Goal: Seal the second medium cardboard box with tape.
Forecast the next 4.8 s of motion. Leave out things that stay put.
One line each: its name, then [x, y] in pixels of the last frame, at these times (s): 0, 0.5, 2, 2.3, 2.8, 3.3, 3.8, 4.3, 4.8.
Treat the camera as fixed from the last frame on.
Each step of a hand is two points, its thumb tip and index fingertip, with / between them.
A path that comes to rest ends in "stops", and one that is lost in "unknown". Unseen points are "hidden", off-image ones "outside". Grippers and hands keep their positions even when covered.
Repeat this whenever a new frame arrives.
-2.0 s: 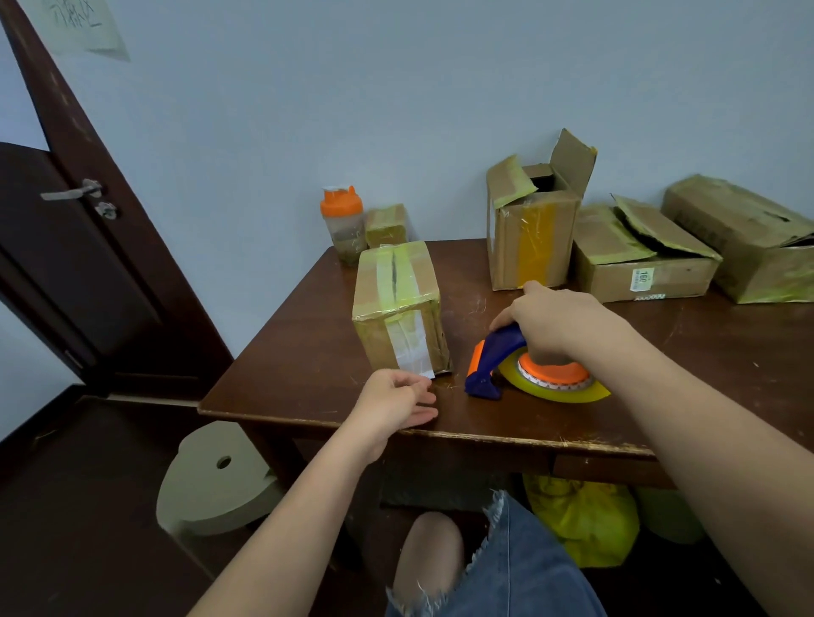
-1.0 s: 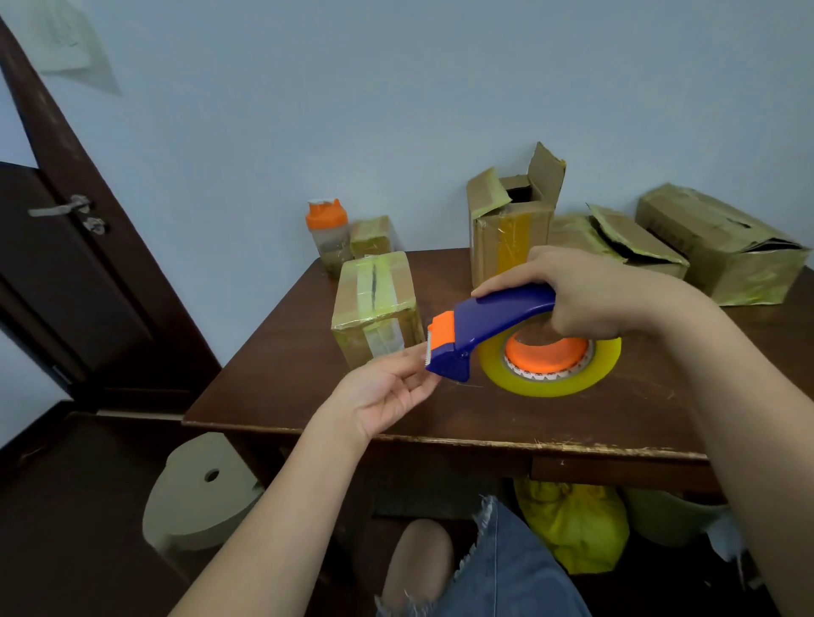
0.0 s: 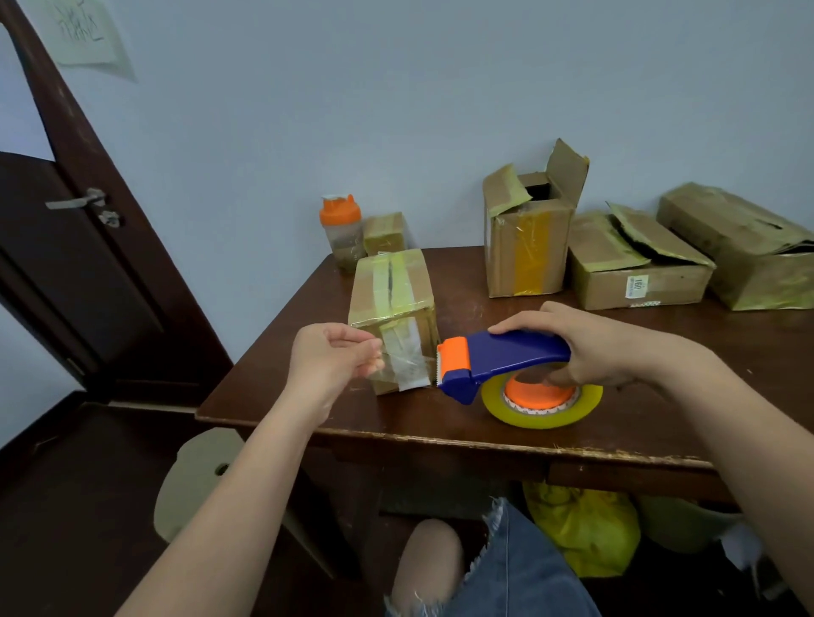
blue and orange tape dispenser with yellow roll: [519, 374] [511, 376] [533, 293] [530, 292] [525, 308] [515, 327] [516, 328] [513, 329] [493, 337]
left hand: [380, 342]/[374, 341] [365, 312]/[362, 319] [318, 302]/[323, 306] [321, 302]/[323, 306] [338, 319]/[338, 322] [348, 319]/[352, 324] [368, 336]/[348, 327] [402, 332]/[395, 306] [375, 342]/[363, 306]
right hand: [538, 383]/[487, 329] [519, 373]/[458, 311] [548, 283]/[486, 229] [544, 282]/[485, 229] [539, 298]/[484, 249] [526, 320]/[474, 270] [524, 322]/[474, 270] [522, 324]/[471, 272] [508, 328]/[455, 279]

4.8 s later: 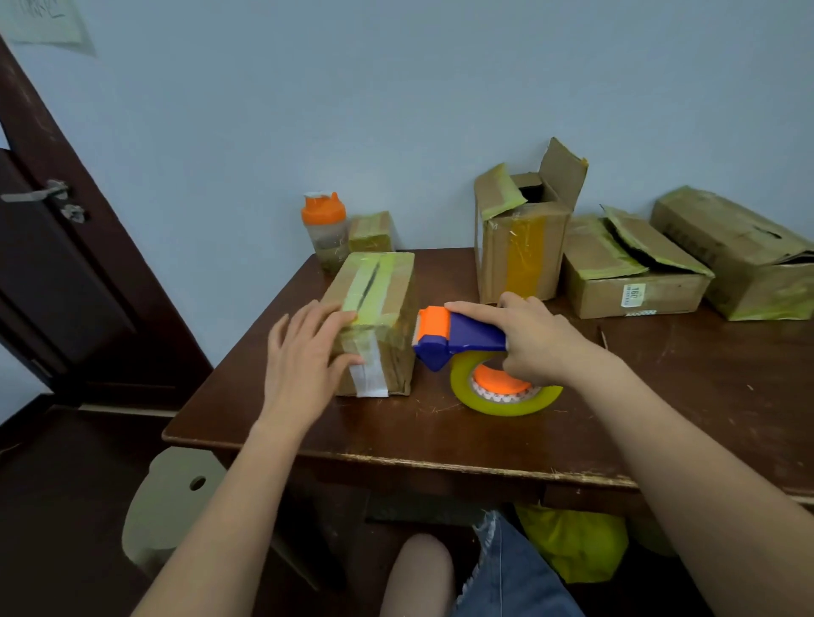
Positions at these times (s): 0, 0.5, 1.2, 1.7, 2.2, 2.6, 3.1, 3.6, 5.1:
blue and orange tape dispenser with yellow roll: [488, 356] [483, 358] [512, 361] [532, 356] [528, 382] [536, 370] stops
medium cardboard box with white strip label: [371, 322] [367, 312] [375, 310] [370, 315] [363, 316] [353, 319] [356, 335] [364, 335] [369, 332]
left hand: [360, 356]/[347, 317] [403, 368]/[391, 309] [400, 349]/[402, 310] [379, 350]/[386, 311] [368, 348]/[376, 294] [294, 296]/[302, 281] [316, 333]/[332, 310] [337, 350]/[323, 311] [354, 337]/[363, 331]
right hand: [502, 343]/[446, 290] [493, 359]/[442, 291] [509, 336]/[443, 291] [516, 332]/[494, 325] [514, 415]/[466, 341] [405, 301]/[410, 274] [375, 328]/[391, 280] [407, 329]/[412, 286] [381, 336]/[383, 323]

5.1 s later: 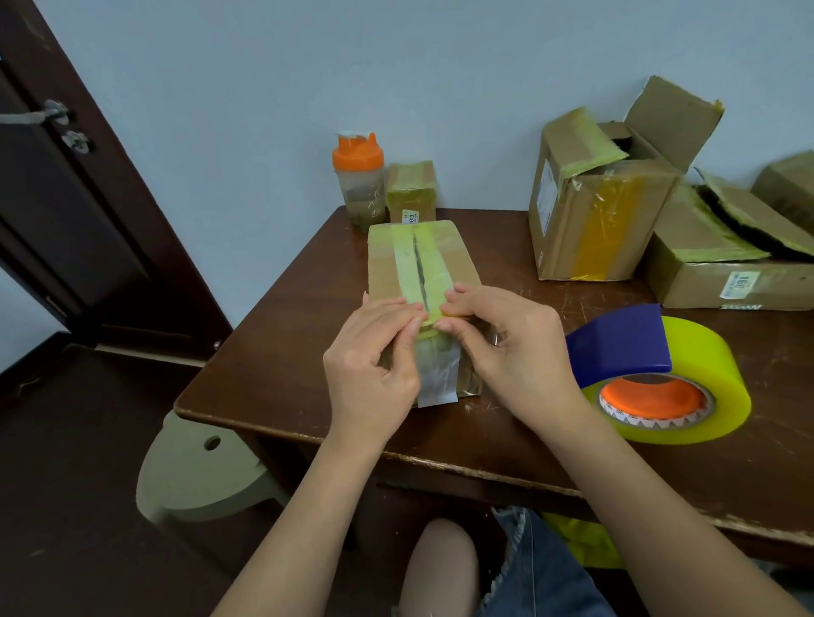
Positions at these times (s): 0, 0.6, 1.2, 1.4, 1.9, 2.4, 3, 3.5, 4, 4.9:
medium cardboard box with white strip label: [424, 312] [421, 315] [422, 317] [422, 317] [422, 317] [422, 317] [421, 310] [418, 304] [455, 282] [465, 187]
left hand: [409, 318]/[418, 311] [395, 330]/[403, 307] [361, 348]/[408, 304] [383, 352]/[406, 301] [391, 341]/[401, 305] [405, 327]/[399, 305] [393, 320]/[406, 304] [380, 315]/[395, 288] [415, 309]/[418, 261] [475, 248]/[457, 226]
right hand: [442, 319]/[444, 303] [461, 318]/[445, 300] [502, 330]/[444, 299] [484, 338]/[448, 300] [471, 324]/[456, 301] [467, 314]/[455, 300] [447, 307]/[431, 288] [466, 298]/[439, 291] [479, 271]/[476, 254] [531, 167]/[563, 114]

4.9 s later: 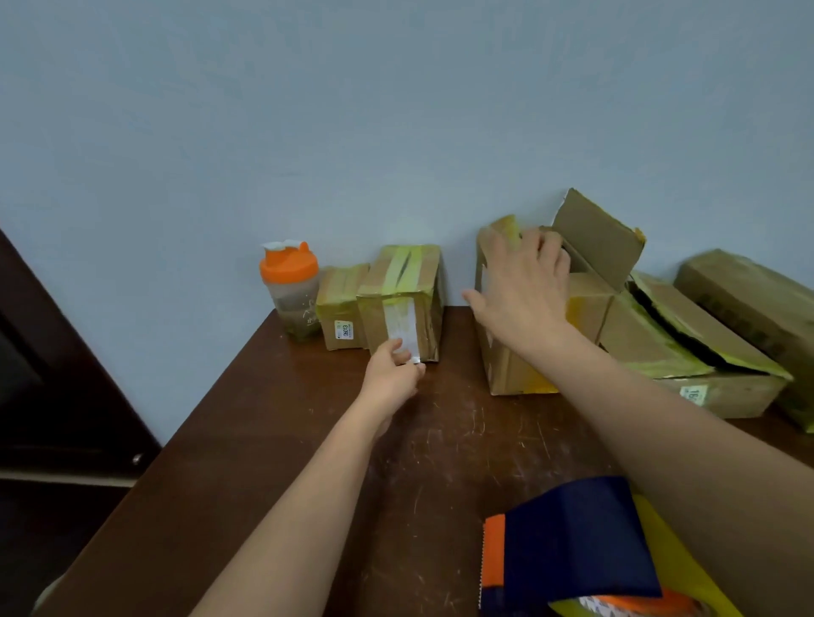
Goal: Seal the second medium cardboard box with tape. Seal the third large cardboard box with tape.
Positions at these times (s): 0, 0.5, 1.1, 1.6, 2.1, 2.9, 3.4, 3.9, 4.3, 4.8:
blue and orange tape dispenser with yellow roll: [604, 560] [604, 560] [604, 560] [604, 560] [604, 560] [604, 560] [604, 560] [617, 581] [648, 546] [726, 374]
large cardboard box with orange tape and shipping label: [547, 312] [570, 318] [425, 317] outside outside [319, 601] outside outside outside [385, 578]
left hand: [420, 368]/[399, 340] [447, 372]/[456, 362] [177, 294]/[194, 294] [83, 515]/[84, 527] [82, 505]/[52, 432] [231, 491]/[231, 420] [236, 497]/[246, 441] [235, 501]/[246, 444] [236, 498]/[247, 441] [299, 465]/[301, 420]
right hand: [468, 289]/[494, 237] [526, 320]/[534, 282] [458, 394]/[410, 237] outside/[284, 540] [378, 463]/[375, 497] [387, 478]/[411, 398] outside/[513, 507] [616, 534]/[527, 507] [648, 491]/[543, 480] [767, 300]/[573, 258]

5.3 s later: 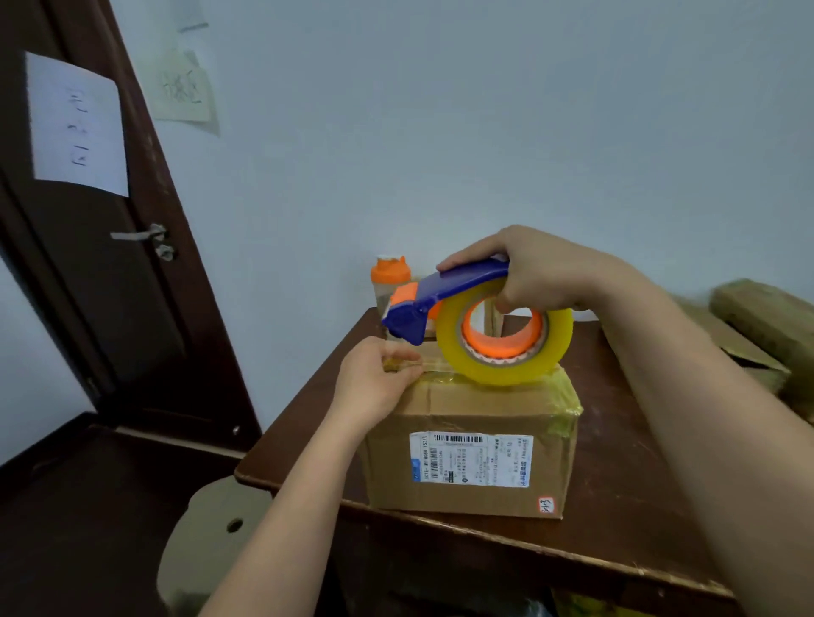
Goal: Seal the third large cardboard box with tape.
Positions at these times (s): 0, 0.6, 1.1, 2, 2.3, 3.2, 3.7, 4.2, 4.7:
blue and orange tape dispenser with yellow roll: [483, 321] [483, 332] [480, 333] [498, 334] [492, 338] [491, 338] [491, 337] [487, 333] [487, 332]
left hand: [423, 359]/[423, 353] [387, 335]/[408, 349] [392, 350]/[398, 348] [318, 360]/[312, 356] [304, 341]/[314, 361] [365, 423]/[379, 428] [387, 360]/[383, 342] [397, 382]/[382, 341] [423, 378]/[420, 343]
right hand: [504, 301]/[436, 267] [498, 315]/[439, 278] [497, 317]/[433, 282] [515, 312]/[446, 284] [502, 317]/[435, 288] [494, 317]/[432, 288] [497, 320]/[434, 290] [490, 331]/[450, 287] [486, 316]/[434, 284]

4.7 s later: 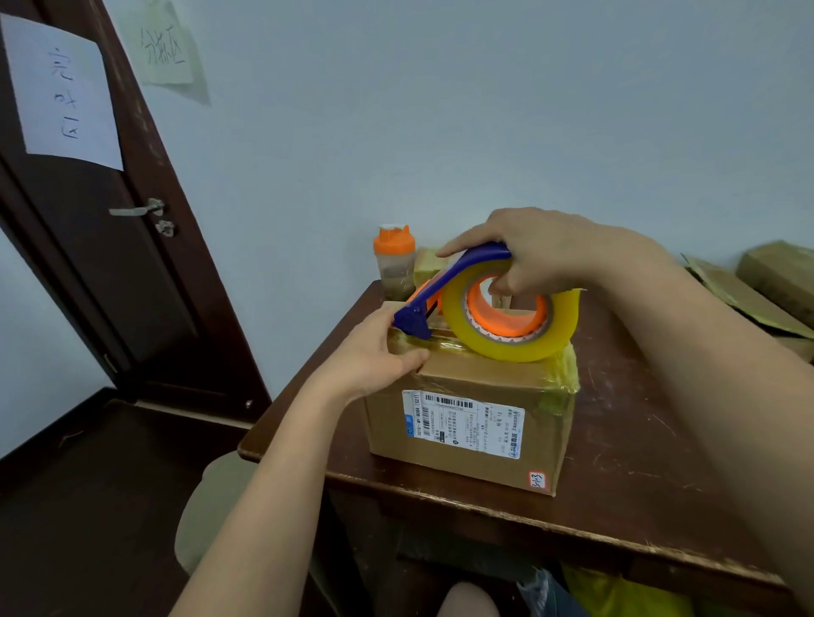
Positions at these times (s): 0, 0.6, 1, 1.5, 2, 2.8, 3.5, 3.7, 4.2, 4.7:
blue and orange tape dispenser with yellow roll: [491, 303] [552, 294] [611, 315] [574, 327] [572, 327] [545, 325] [610, 351] [617, 360] [636, 380] [609, 402]
large cardboard box with orange tape and shipping label: [471, 397] [473, 398] [464, 392] [442, 383] [439, 384] [425, 378] [430, 371] stops
left hand: [425, 353]/[421, 315] [446, 364]/[401, 304] [427, 354]/[393, 302] [396, 334]/[398, 304] [439, 339]/[426, 309] [504, 382]/[454, 306] [491, 373]/[442, 308] [495, 373]/[460, 308] [487, 371]/[460, 314] [482, 367]/[495, 314]
right hand: [491, 286]/[434, 252] [566, 278]/[507, 249] [630, 297]/[576, 258] [592, 309]/[542, 266] [589, 309]/[538, 268] [551, 307]/[513, 264] [630, 352]/[584, 296] [642, 368]/[596, 307] [647, 390]/[621, 327] [628, 447]/[599, 353]

